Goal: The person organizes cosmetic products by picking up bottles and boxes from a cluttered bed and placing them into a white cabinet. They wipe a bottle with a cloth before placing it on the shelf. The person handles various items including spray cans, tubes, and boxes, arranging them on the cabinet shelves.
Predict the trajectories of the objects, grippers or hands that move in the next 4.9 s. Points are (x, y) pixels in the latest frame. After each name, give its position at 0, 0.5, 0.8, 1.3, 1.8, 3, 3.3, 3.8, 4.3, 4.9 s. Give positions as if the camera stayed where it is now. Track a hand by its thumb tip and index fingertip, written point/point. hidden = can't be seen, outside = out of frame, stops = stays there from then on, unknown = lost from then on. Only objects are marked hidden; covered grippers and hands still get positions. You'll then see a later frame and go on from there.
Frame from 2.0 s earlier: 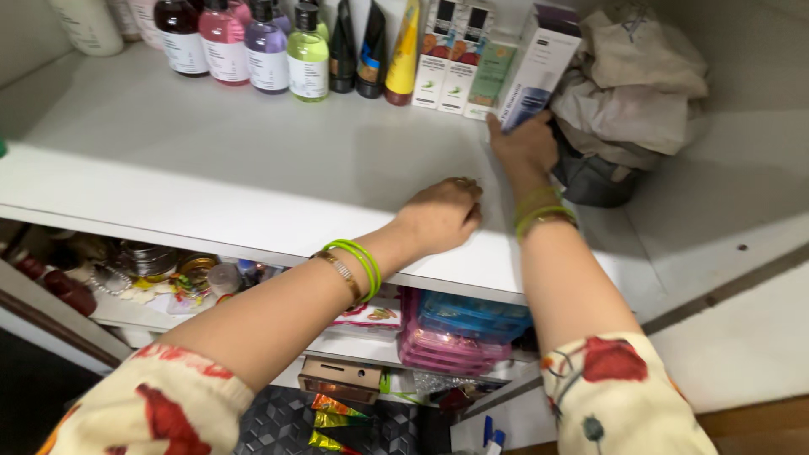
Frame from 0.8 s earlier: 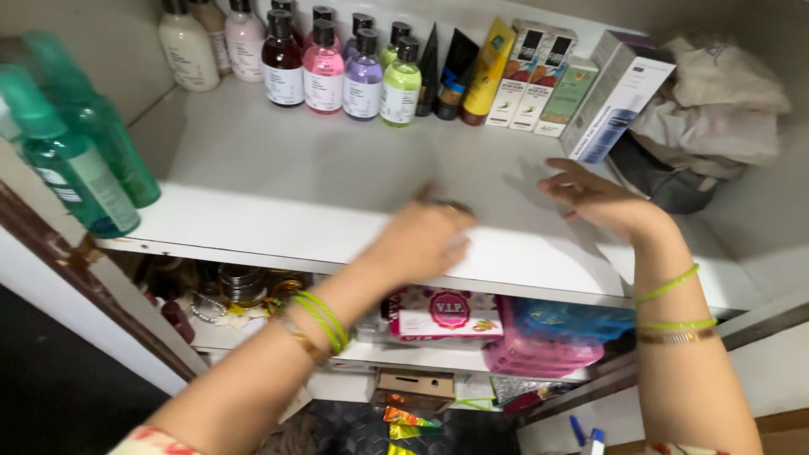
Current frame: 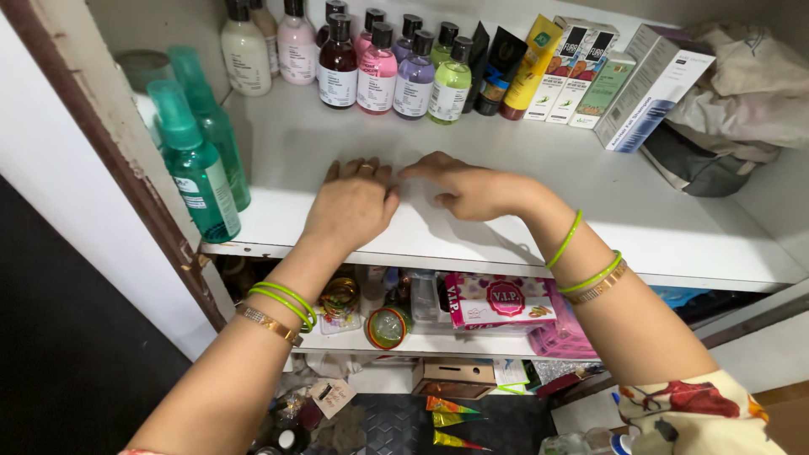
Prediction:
left hand: (393, 191)/(383, 172) (392, 188)/(380, 180) (389, 188)/(379, 182) (386, 187)/(374, 175) (388, 199)/(365, 160) outside unknown
right hand: (443, 203)/(402, 175) (432, 241)/(399, 191) (431, 241)/(400, 193) (569, 212)/(565, 178) (589, 171)/(620, 121) outside unknown

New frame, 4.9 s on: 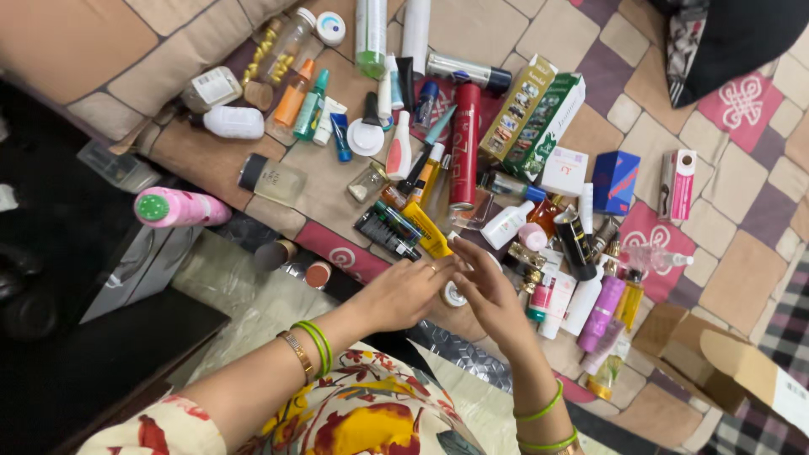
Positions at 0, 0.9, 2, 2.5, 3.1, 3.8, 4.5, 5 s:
left hand: (430, 299)/(455, 265) (265, 289)/(243, 255) (473, 320)/(490, 297) (519, 330)/(531, 319) (515, 339)/(524, 332) (505, 340)/(513, 331) (476, 323)/(482, 312) (474, 328)/(484, 318)
right hand: (453, 280)/(455, 244) (465, 297)/(476, 254) (528, 334)/(556, 302) (559, 360)/(604, 339) (561, 366)/(585, 344) (568, 353)/(598, 338) (549, 339)/(581, 330) (522, 354)/(533, 340)

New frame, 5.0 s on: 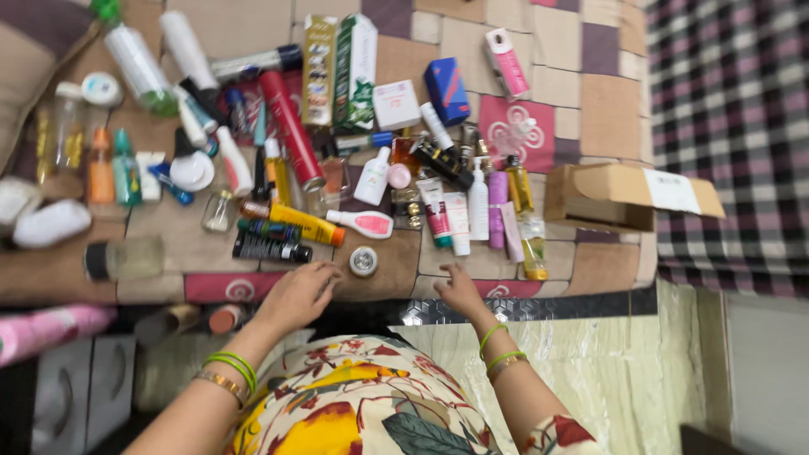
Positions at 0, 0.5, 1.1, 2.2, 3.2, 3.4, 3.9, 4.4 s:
left hand: (332, 289)/(339, 275) (508, 376)/(536, 364) outside outside outside outside outside outside
right hand: (437, 286)/(445, 267) (518, 378)/(526, 354) outside outside outside outside outside outside

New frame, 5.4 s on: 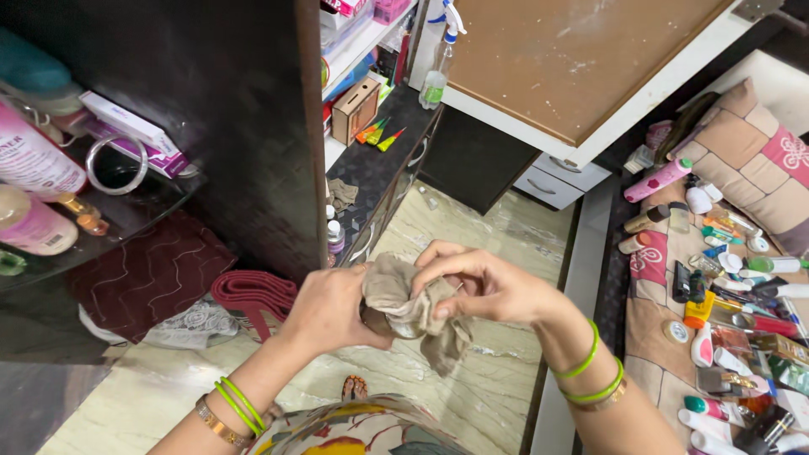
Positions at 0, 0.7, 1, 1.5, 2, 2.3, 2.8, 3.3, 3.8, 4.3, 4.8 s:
oil bottle with yellow cap: (389, 307) (367, 273) (354, 275) (349, 280) (354, 269) (364, 283) (341, 299) (365, 259) (363, 242) (354, 246) (352, 250)
beige wiping cloth: (417, 307) (443, 258) (446, 252) (544, 243) (383, 247) (365, 223) (336, 215) (408, 230) (445, 263) (403, 259) (406, 251)
left hand: (392, 337)/(387, 283) (372, 320)/(366, 233) (362, 319)/(359, 239) (363, 322)/(361, 244) (379, 312)/(373, 239) (374, 341)/(381, 252) (356, 352)/(386, 272) (394, 306)/(368, 225) (387, 286)/(360, 206) (376, 293)/(357, 209) (377, 295)/(362, 218)
right hand: (437, 316)/(417, 294) (456, 261)/(453, 214) (476, 236)/(464, 200) (572, 211)/(562, 188) (341, 299)/(399, 235) (334, 334)/(391, 196) (351, 312)/(385, 210) (397, 232)/(430, 252) (506, 264)/(509, 231) (388, 267)/(393, 219) (411, 249)/(393, 221)

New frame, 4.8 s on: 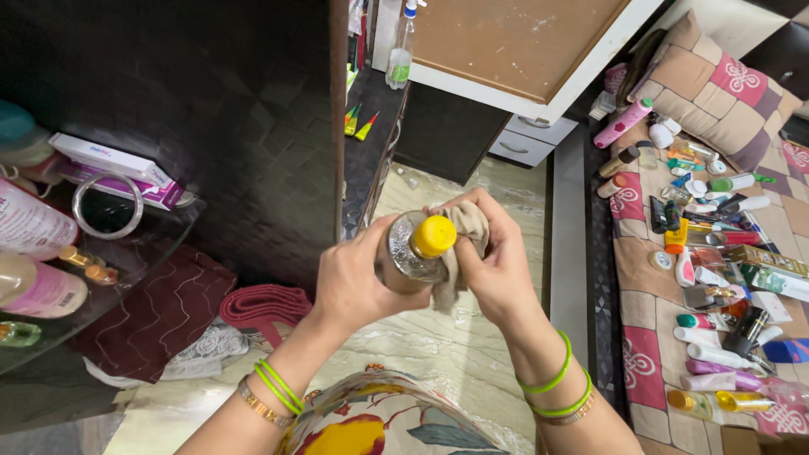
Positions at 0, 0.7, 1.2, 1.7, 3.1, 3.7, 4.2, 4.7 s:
oil bottle with yellow cap: (412, 252) (409, 247) (415, 239) (442, 253) (380, 209) (393, 187) (453, 193) (478, 207)
beige wiping cloth: (463, 243) (438, 212) (424, 252) (477, 289) (429, 283) (430, 203) (484, 267) (439, 323)
left hand: (433, 289)/(405, 218) (420, 275)/(395, 213) (433, 286)/(404, 215) (460, 309)/(442, 225) (402, 234)/(388, 180) (405, 226)/(396, 161) (489, 238)/(440, 135) (451, 249)/(462, 184)
right hand: (459, 239)/(440, 216) (453, 228)/(452, 188) (437, 270)/(423, 238) (488, 285)/(482, 266) (442, 292)/(431, 272) (448, 234)/(432, 200) (452, 294)/(500, 240) (463, 301)/(470, 220)

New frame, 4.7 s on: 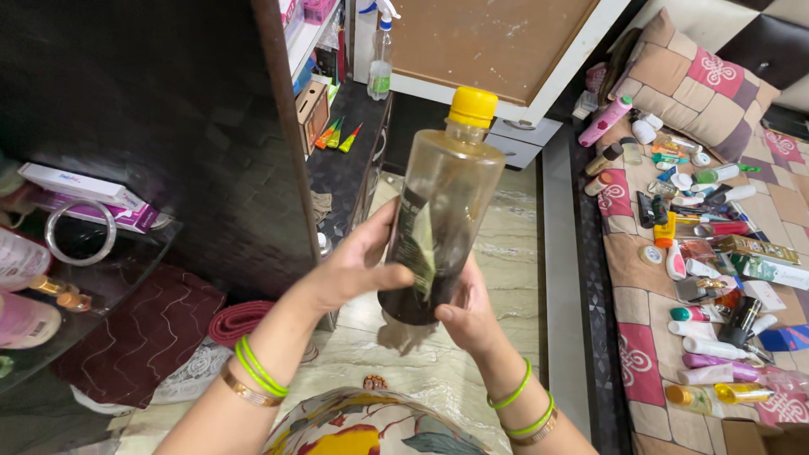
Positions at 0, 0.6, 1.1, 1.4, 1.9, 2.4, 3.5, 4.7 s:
oil bottle with yellow cap: (439, 215) (411, 203) (392, 175) (423, 204) (417, 252) (422, 227) (433, 177) (409, 206)
beige wiping cloth: (408, 332) (438, 196) (452, 288) (440, 211) (461, 315) (612, 178) (461, 231) (448, 268)
left hand: (406, 259)/(421, 192) (420, 251)/(389, 167) (415, 231)/(347, 139) (442, 264)/(395, 172) (445, 283)/(409, 212) (433, 282)/(391, 185) (438, 227)/(383, 151) (394, 187)/(395, 161)
right hand: (429, 310)/(436, 228) (467, 225)/(448, 186) (476, 283)/(459, 239) (453, 234)/(416, 202) (412, 213)/(398, 205) (678, 105)/(682, 75) (435, 251)/(496, 203) (465, 286)/(443, 279)

